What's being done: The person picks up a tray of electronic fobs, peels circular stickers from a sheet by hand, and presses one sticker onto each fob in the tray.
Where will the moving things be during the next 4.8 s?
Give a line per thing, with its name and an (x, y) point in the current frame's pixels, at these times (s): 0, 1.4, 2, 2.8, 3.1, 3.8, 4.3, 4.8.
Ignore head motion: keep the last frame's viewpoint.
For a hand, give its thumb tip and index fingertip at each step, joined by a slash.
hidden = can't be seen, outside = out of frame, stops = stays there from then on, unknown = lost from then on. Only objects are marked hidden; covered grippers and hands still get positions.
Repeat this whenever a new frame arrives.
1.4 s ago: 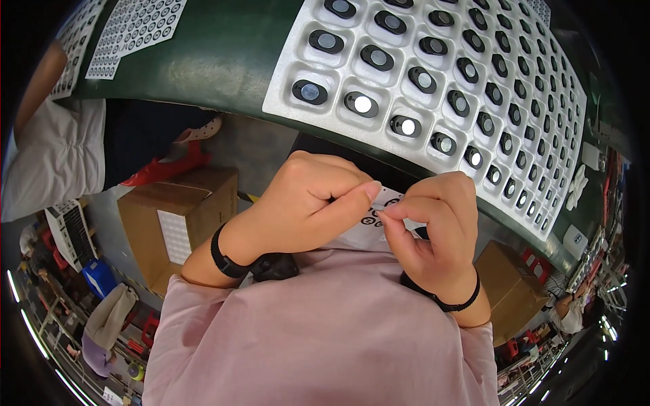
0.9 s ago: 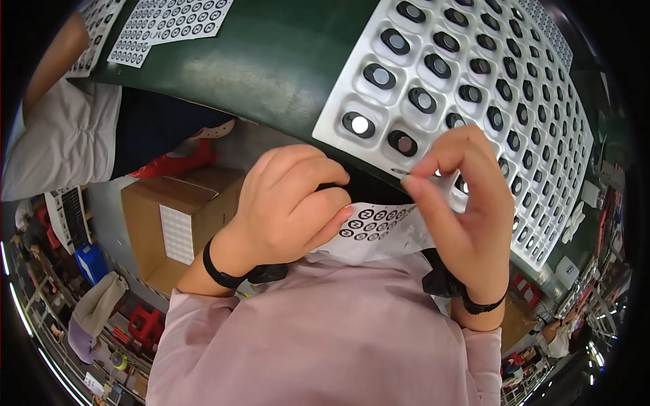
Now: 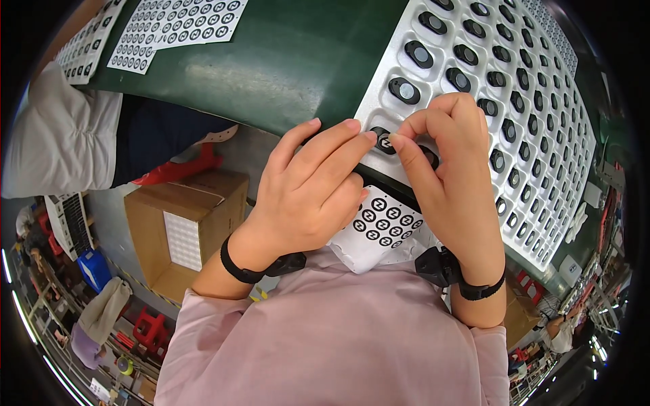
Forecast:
white sheet of round stickers: (378, 227) (378, 227) (378, 227) (407, 270) (406, 266) (393, 277) (396, 264) (398, 247)
round black logo sticker: hidden hidden hidden hidden hidden (417, 263) (407, 253) (444, 218)
left hand: (360, 188)/(340, 188) (362, 183)/(346, 187) (367, 216)/(360, 210) (400, 250)/(428, 244) (406, 254)/(423, 242) (398, 263)/(400, 258) (402, 248)/(397, 243) (386, 227)/(390, 224)
right hand: (404, 141)/(412, 136) (414, 200)/(415, 196) (420, 245)/(433, 237) (430, 256)/(455, 262) (427, 252)/(449, 264) (419, 261)/(449, 269) (417, 253)/(432, 254) (443, 223)/(455, 216)

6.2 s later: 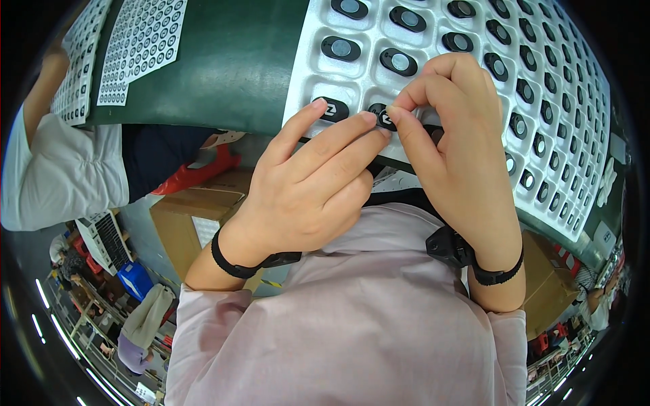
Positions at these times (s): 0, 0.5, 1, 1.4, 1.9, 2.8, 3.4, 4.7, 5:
white sheet of round stickers: (391, 181) (391, 181) (391, 181) (391, 181) (384, 249) (390, 274) (401, 240) (428, 204) (428, 204)
round black logo sticker: hidden hidden hidden hidden hidden (433, 264) (427, 238) (443, 133) (487, 155)
left hand: (351, 181)/(345, 185) (349, 182)/(345, 184) (354, 177)/(345, 182) (357, 182)/(352, 185) (381, 243)/(385, 239) (407, 264)/(411, 259) (402, 235)/(400, 229) (391, 185)/(403, 180) (389, 177)/(395, 176)
right hand: (405, 112)/(413, 105) (404, 112)/(412, 105) (419, 152)/(415, 148) (431, 175)/(420, 162) (421, 250)/(449, 255) (438, 253)/(465, 267) (438, 235)/(446, 240) (465, 133)/(470, 129) (485, 157)/(493, 159)

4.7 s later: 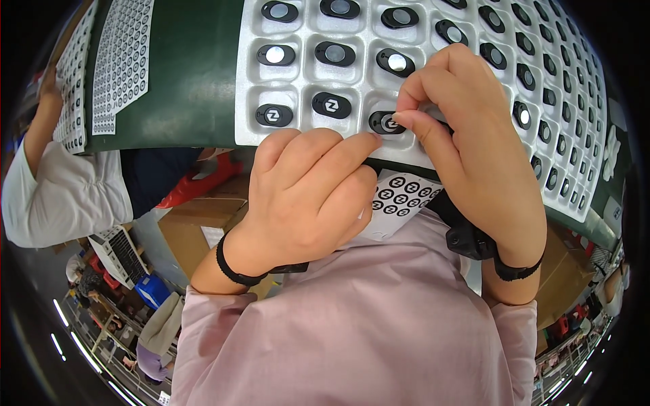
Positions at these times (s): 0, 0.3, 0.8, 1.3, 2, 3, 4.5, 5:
white sheet of round stickers: (396, 203) (396, 203) (396, 203) (396, 203) (396, 203) (396, 203) (396, 203) (420, 253)
round black logo sticker: (390, 123) (446, 138) hidden hidden (393, 124) stops
left hand: (350, 183)/(357, 178) (345, 175)/(347, 174) (352, 174)/(347, 175) (354, 176)/(349, 173) (358, 180)/(350, 185) (357, 180)/(349, 182) (350, 195)/(348, 192) (385, 258)/(410, 231)
right hand: (417, 118)/(419, 112) (446, 140)/(453, 141) (421, 183)/(426, 180) (434, 187)/(440, 187) (419, 122)/(424, 113) (407, 117)/(413, 111) (436, 188)/(430, 176) (457, 266)/(471, 259)

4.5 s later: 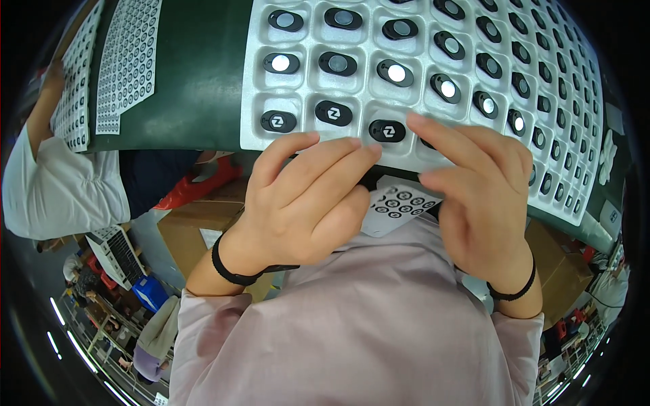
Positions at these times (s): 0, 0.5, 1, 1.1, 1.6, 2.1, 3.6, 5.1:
white sheet of round stickers: (396, 205) (418, 252) (438, 254) (435, 253) (422, 240) (420, 234) (440, 213) (440, 213)
round black logo sticker: hidden hidden hidden (438, 240) (433, 241) (434, 236) (440, 134) (438, 134)
left hand: (350, 195)/(349, 192) (383, 256)/(407, 230) (414, 230)/(424, 228) (416, 241)/(425, 237) (412, 239)/(415, 234) (410, 231)/(412, 224) (392, 173)/(391, 187) (395, 174)/(393, 185)
right hand: (433, 189)/(427, 177) (453, 265)/(466, 258) (450, 240)/(468, 239) (448, 241)/(464, 245) (445, 241)/(453, 246) (444, 235)/(453, 236) (456, 138)/(464, 130) (457, 137)/(465, 131)

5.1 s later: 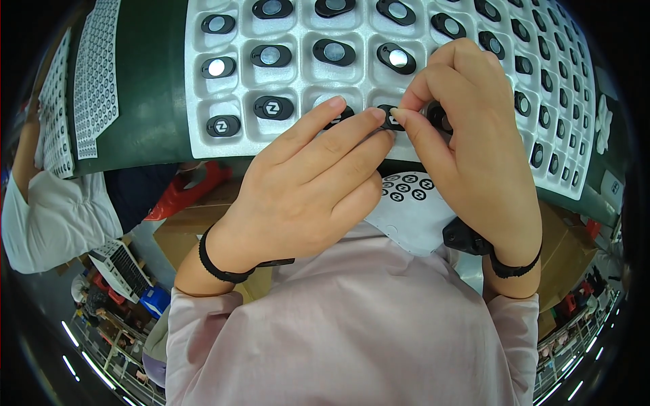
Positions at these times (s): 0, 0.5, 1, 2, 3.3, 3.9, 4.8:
white sheet of round stickers: (408, 207) (408, 207) (408, 207) (435, 244) hidden hidden hidden
round black logo sticker: hidden hidden hidden (445, 235) (452, 116) (450, 123) (447, 121)
left hand: (351, 168)/(348, 182) (353, 169)/(348, 180) (358, 174)/(351, 181) (425, 235)/(437, 230) (400, 186)/(401, 177) (397, 176)/(394, 175) (396, 166)/(388, 179)
right hand: (417, 118)/(424, 110) (439, 176)/(434, 170) (437, 167)/(433, 153) (461, 231)/(476, 238) (466, 138)/(473, 118) (470, 129)/(477, 119) (464, 121)/(471, 115)

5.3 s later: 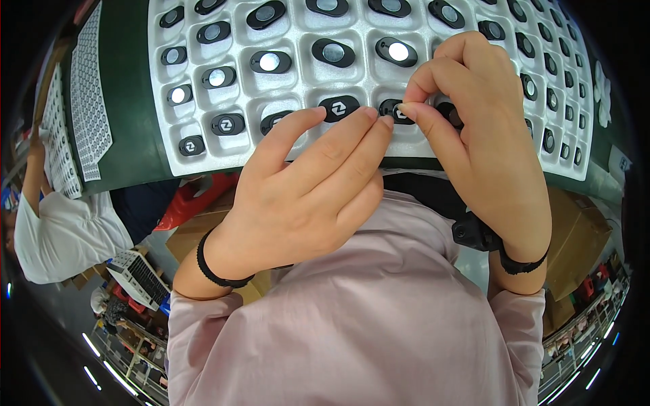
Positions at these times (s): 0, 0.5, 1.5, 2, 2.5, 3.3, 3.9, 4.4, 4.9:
white sheet of round stickers: hidden hidden (417, 206) (428, 241) (423, 233) (454, 175) stops
round black logo sticker: hidden hidden hidden (439, 246) (443, 245) (474, 120) (458, 114) stops
left hand: (352, 168)/(344, 182) (355, 169)/(345, 181) (369, 206)/(388, 197) (413, 240)/(435, 238) (419, 233)/(425, 234) (408, 181)/(411, 176) (403, 162)/(400, 172) (400, 160)/(400, 174) unknown
right hand: (422, 107)/(430, 99) (426, 117)/(428, 108) (438, 210)/(453, 213) (453, 233)/(474, 251) (450, 241)/(464, 251) (484, 128)/(492, 116) (473, 113)/(482, 104) stops

